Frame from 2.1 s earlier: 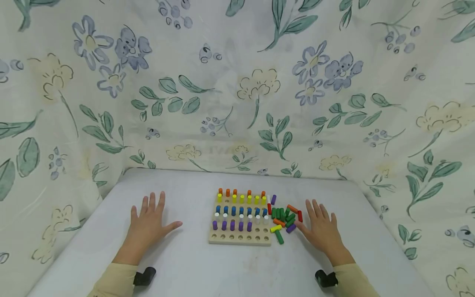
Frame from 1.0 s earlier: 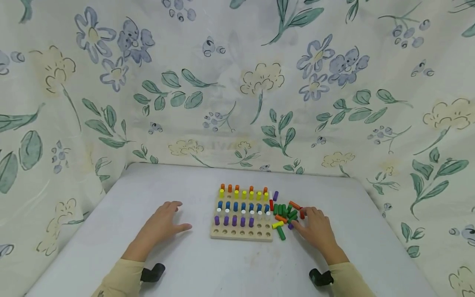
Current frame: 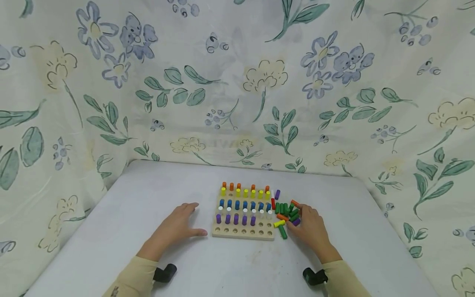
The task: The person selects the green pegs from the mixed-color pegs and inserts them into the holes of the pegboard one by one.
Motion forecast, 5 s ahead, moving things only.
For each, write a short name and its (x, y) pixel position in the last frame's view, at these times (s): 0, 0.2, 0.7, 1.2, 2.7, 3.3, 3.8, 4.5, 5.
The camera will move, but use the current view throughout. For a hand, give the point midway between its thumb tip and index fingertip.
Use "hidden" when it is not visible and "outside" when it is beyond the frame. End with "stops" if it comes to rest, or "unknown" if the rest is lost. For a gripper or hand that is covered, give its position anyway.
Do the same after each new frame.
left hand: (192, 218) (193, 219) (198, 219) (201, 218) (206, 220) unknown

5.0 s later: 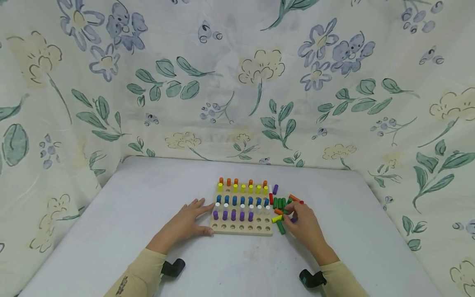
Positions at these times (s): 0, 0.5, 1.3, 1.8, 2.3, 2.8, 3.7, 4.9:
green cylindrical peg: (287, 212) (281, 214) (270, 217) (264, 217) (258, 218) (251, 220) (239, 222) (221, 222)
right hand: (272, 213) (267, 214) (255, 217) (249, 217) (243, 219) (237, 219) (224, 221) (208, 221)

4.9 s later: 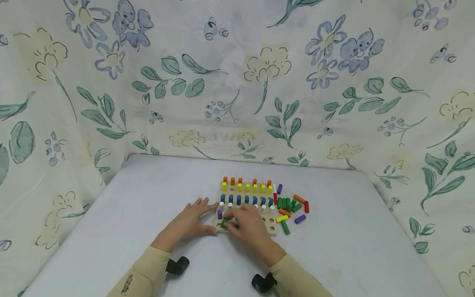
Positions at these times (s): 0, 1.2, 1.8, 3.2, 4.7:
right hand: (212, 220) (207, 220) (212, 220) (230, 219) (246, 221)

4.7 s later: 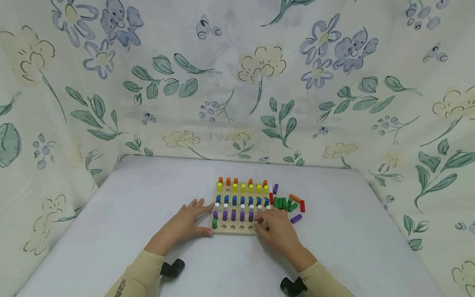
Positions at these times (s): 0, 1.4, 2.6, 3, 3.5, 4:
right hand: (242, 223) (263, 223) (264, 221) (265, 219) (265, 225) (267, 226)

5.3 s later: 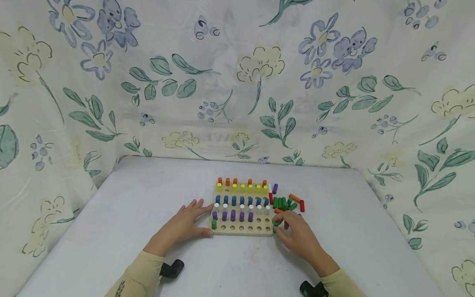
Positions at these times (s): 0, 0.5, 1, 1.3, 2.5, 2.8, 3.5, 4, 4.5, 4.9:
green cylindrical peg: (275, 228) (269, 227) (262, 227) (258, 227) (241, 227) (238, 226) (230, 226) (225, 225) stops
right hand: (261, 224) (255, 224) (248, 225) (243, 224) (227, 224) (224, 224) (217, 223) (212, 222) stops

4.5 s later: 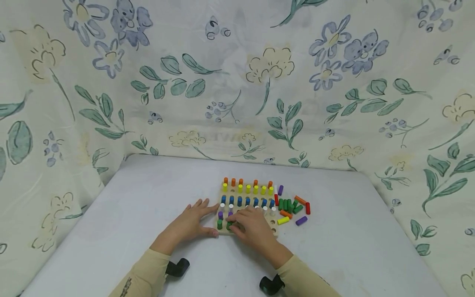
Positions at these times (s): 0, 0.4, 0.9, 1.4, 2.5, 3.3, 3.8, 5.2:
right hand: (216, 222) (217, 222) (220, 222) (227, 221) (240, 218) (251, 216) (255, 214) (272, 209)

